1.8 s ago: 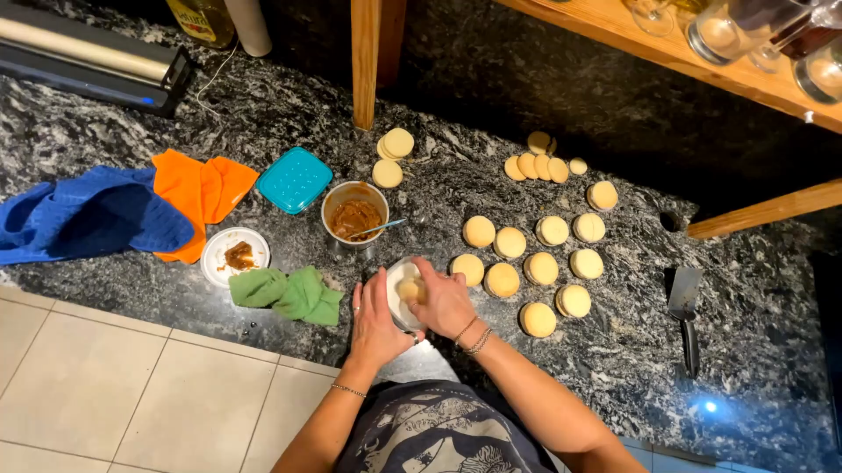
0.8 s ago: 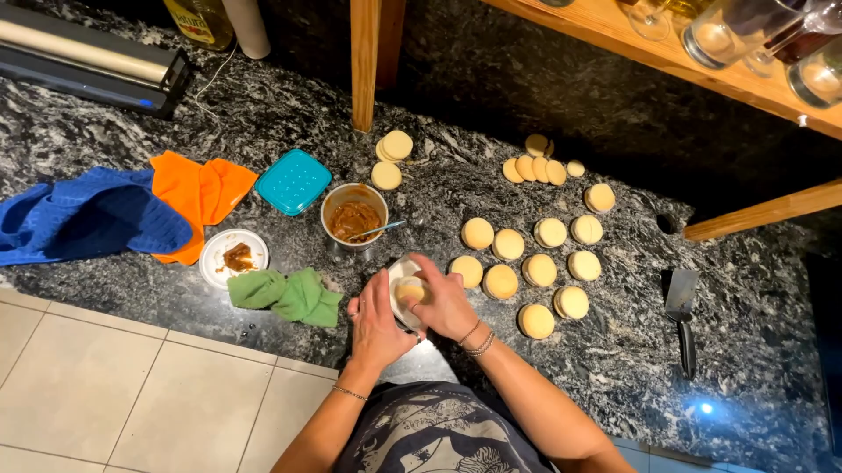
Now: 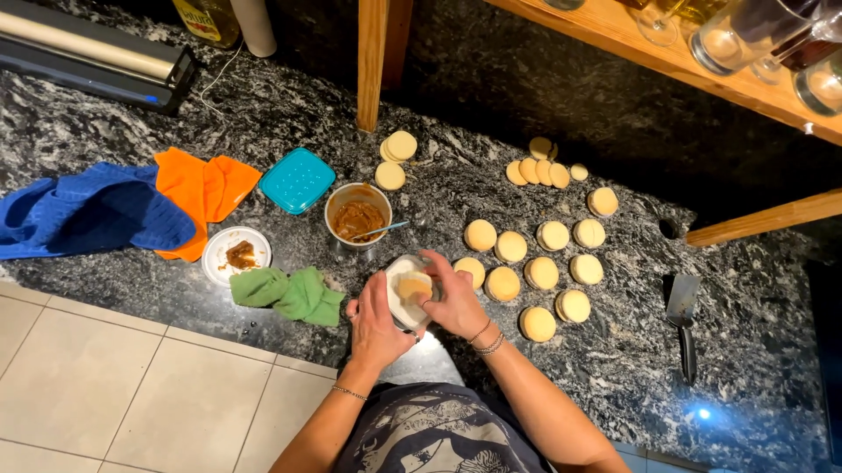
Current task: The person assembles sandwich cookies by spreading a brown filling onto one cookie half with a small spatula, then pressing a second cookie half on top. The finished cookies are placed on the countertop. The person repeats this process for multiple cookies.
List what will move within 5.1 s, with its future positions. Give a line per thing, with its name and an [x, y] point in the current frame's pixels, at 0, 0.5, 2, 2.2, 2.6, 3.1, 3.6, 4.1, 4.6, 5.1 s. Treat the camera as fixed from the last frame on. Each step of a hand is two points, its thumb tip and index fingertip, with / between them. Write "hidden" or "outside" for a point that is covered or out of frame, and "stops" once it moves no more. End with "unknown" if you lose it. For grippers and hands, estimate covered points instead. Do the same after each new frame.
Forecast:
coconut-edged sandwich cookie: [413, 286] [403, 290] [429, 317] [436, 320] [429, 279] [425, 284] [431, 267] [415, 279] [402, 296] [509, 204]
left hand: [419, 330]/[383, 272] [422, 335]/[385, 276] [428, 331]/[425, 303] [434, 329]/[430, 299] [432, 339]/[409, 272] [425, 378]/[403, 273] [391, 315]/[416, 252] [418, 344]/[357, 268] [414, 328]/[372, 266] [403, 320]/[359, 278]
right hand: [419, 299]/[421, 252] [402, 296]/[416, 258] [436, 327]/[435, 300] [442, 328]/[440, 299] [431, 300]/[437, 267] [448, 333]/[441, 278] [422, 306]/[443, 251] [412, 290]/[422, 245] [404, 307]/[404, 262] [516, 195]/[522, 182]

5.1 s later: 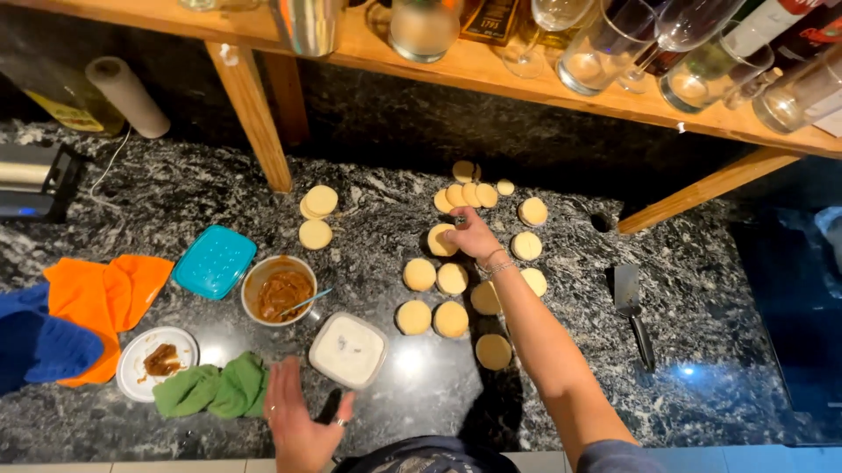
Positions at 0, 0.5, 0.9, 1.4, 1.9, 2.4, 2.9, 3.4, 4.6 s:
round cookie half (sandwich base): [445, 201] [445, 201] [437, 190] [453, 209] [432, 216] [429, 224] [366, 415] stops
round plain cookie half (sandwich top): [457, 196] [448, 190] [441, 185] [417, 296] [386, 249] [389, 235] stops
small light-blue spatula: [307, 302] [307, 302] [307, 302] [307, 302] [307, 302] [307, 302] [307, 302] [311, 300] [349, 310]
round tub of brown filling: [279, 290] [279, 290] [279, 290] [279, 290] [279, 290] [279, 290] [279, 290] [279, 290] [323, 297]
left hand: [349, 394]/[291, 362] [368, 366]/[328, 342] [394, 371]/[363, 341] [433, 328]/[408, 279] [399, 262]/[382, 239] [441, 265]/[407, 210] [373, 443]/[355, 405] [322, 358]/[250, 329] [317, 303]/[296, 276]
right hand: [445, 231]/[450, 216] [461, 206]/[451, 174] [440, 202]/[426, 173] [420, 298]/[397, 278] [422, 226]/[429, 196] [439, 208]/[428, 209] [393, 379]/[389, 386] [323, 303]/[308, 289] [363, 311]/[352, 309]

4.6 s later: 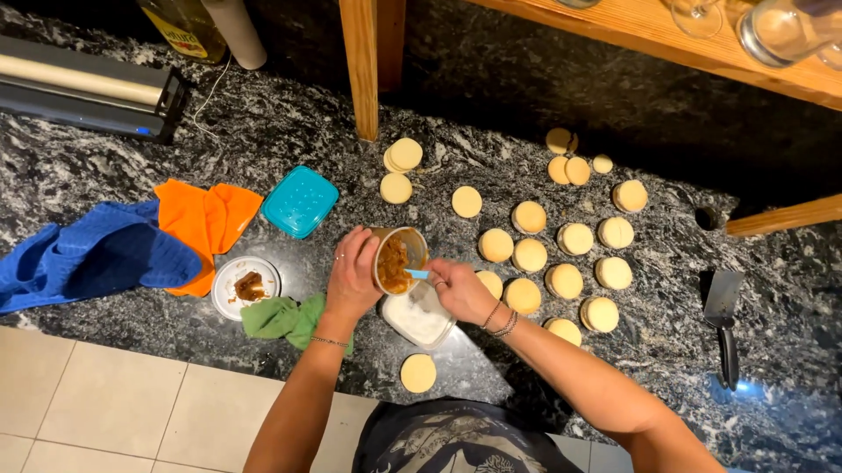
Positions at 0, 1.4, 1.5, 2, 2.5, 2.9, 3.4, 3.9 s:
round cookie half (sandwich base): [418, 373] [418, 373] [418, 373] [381, 345] [382, 351] [361, 353] [378, 364] [380, 361]
small light-blue spatula: [416, 273] [399, 242] [398, 243] [396, 313] [397, 345] [429, 314] [379, 237] [397, 254]
round tub of brown filling: [399, 260] [357, 246] [357, 246] [357, 246] [357, 246] [357, 246] [357, 246] [379, 252]
left hand: [390, 264]/[377, 236] [406, 398]/[383, 344] [424, 406]/[400, 354] [396, 372]/[372, 335] [397, 382]/[380, 327] [376, 382]/[357, 330] [394, 385]/[365, 338] [376, 272]/[354, 227]
right hand: [432, 278]/[421, 275] [420, 249]/[413, 250] [420, 247]/[414, 252] [422, 315]/[408, 309] [456, 356]/[426, 339] [476, 319]/[453, 309] [410, 244]/[400, 241] [428, 261]/[423, 260]

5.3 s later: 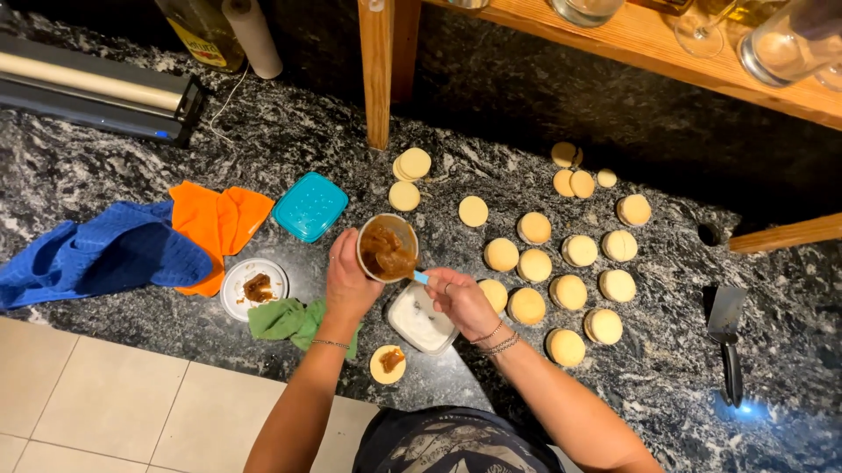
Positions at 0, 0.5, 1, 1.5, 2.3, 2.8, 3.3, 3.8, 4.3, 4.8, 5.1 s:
round cookie half (sandwich base): [387, 364] [387, 364] [384, 373] [395, 395] [395, 380] [388, 361] [367, 361] [365, 361] [377, 359] [402, 394] [386, 390]
small light-blue spatula: [412, 273] [427, 308] [420, 349] [404, 385] [448, 371] [403, 393] [457, 372] [415, 393] [393, 396] [417, 395] [413, 384]
round tub of brown filling: [388, 248] [357, 247] stops
left hand: [384, 260]/[356, 232] [384, 400]/[363, 347] [403, 400]/[373, 354] [411, 422]/[388, 359] [417, 409]/[385, 348] [415, 384]/[372, 333] [393, 386]/[350, 333] [395, 387]/[355, 332] [405, 386]/[353, 337] [423, 432]/[393, 353] [405, 429]/[384, 347]
right hand: [428, 279]/[420, 277] [451, 309]/[438, 306] [452, 353]/[436, 344] [457, 400]/[437, 389] [513, 379]/[486, 368] [473, 425]/[446, 400] [530, 404]/[505, 382] [492, 423]/[458, 398] [469, 424]/[438, 400] [499, 380]/[455, 363] [496, 407]/[459, 375]

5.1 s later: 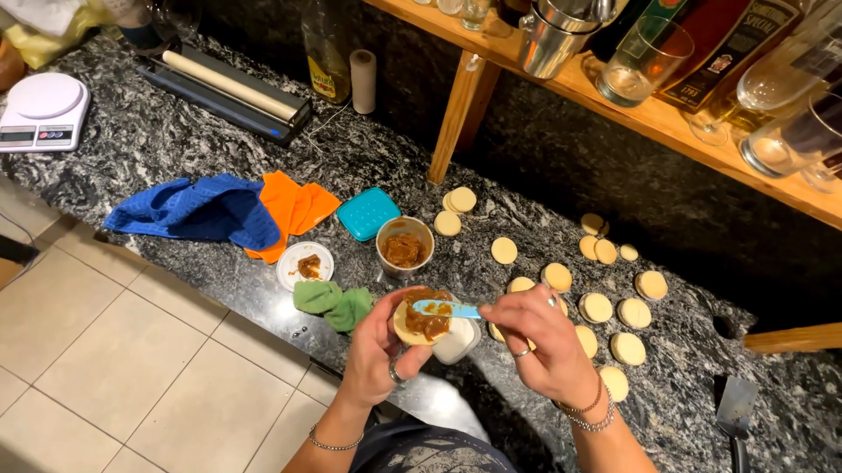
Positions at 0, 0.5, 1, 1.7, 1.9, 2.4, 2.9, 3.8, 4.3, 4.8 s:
round cookie half (sandwich base): [422, 318] [419, 299] [419, 287] [414, 291] [406, 293] [390, 318] [420, 327] [405, 306] [404, 289] [355, 283]
small light-blue spatula: [447, 310] [496, 294] [427, 301] [440, 302] [458, 315] [444, 293] [448, 299] [475, 295] [482, 298] [457, 264]
left hand: [432, 348]/[425, 291] [437, 328]/[406, 274] [436, 322]/[406, 265] [433, 320]/[405, 267] [424, 323]/[398, 271] [403, 349]/[386, 285] [422, 360]/[430, 297] [412, 338]/[410, 275] [419, 319]/[405, 263] [379, 311]/[349, 264]
right hand: [511, 336]/[484, 313] [540, 321]/[531, 310] [480, 361]/[455, 326] [494, 332]/[475, 315] [515, 334]/[493, 324] [488, 298]/[473, 290] [495, 296]/[478, 292] [519, 307]/[508, 298] [525, 321]/[514, 308] [483, 284]/[478, 275]

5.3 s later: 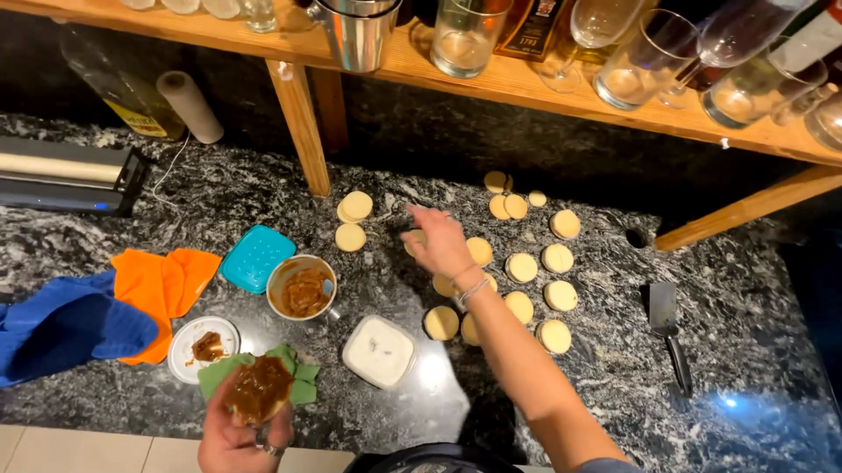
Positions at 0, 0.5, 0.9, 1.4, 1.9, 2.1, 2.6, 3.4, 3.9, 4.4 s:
round cookie half (sandwich base): [258, 390] [325, 343] [342, 345] [330, 364] [318, 404] [321, 410] [325, 396] [377, 334] [401, 352] [397, 335]
round plain cookie half (sandwich top): [414, 242] [414, 251] [379, 323] [353, 342] [346, 375] [346, 380] [347, 372] [384, 320] [415, 335] [410, 312]
left hand: [292, 409]/[241, 371] [349, 365]/[306, 320] [364, 369]/[321, 325] [355, 418]/[303, 347] outside/[295, 401] outside/[299, 403] outside/[310, 394] outside/[323, 380] outside/[335, 352] outside/[315, 355]
right hand: [403, 236]/[405, 206] [412, 262]/[411, 242] [386, 350]/[391, 334] [366, 387]/[356, 331] [362, 425]/[352, 348] [366, 441]/[351, 353] [369, 431]/[352, 346] [391, 332]/[378, 316] [412, 351]/[388, 326] [404, 333]/[387, 313]

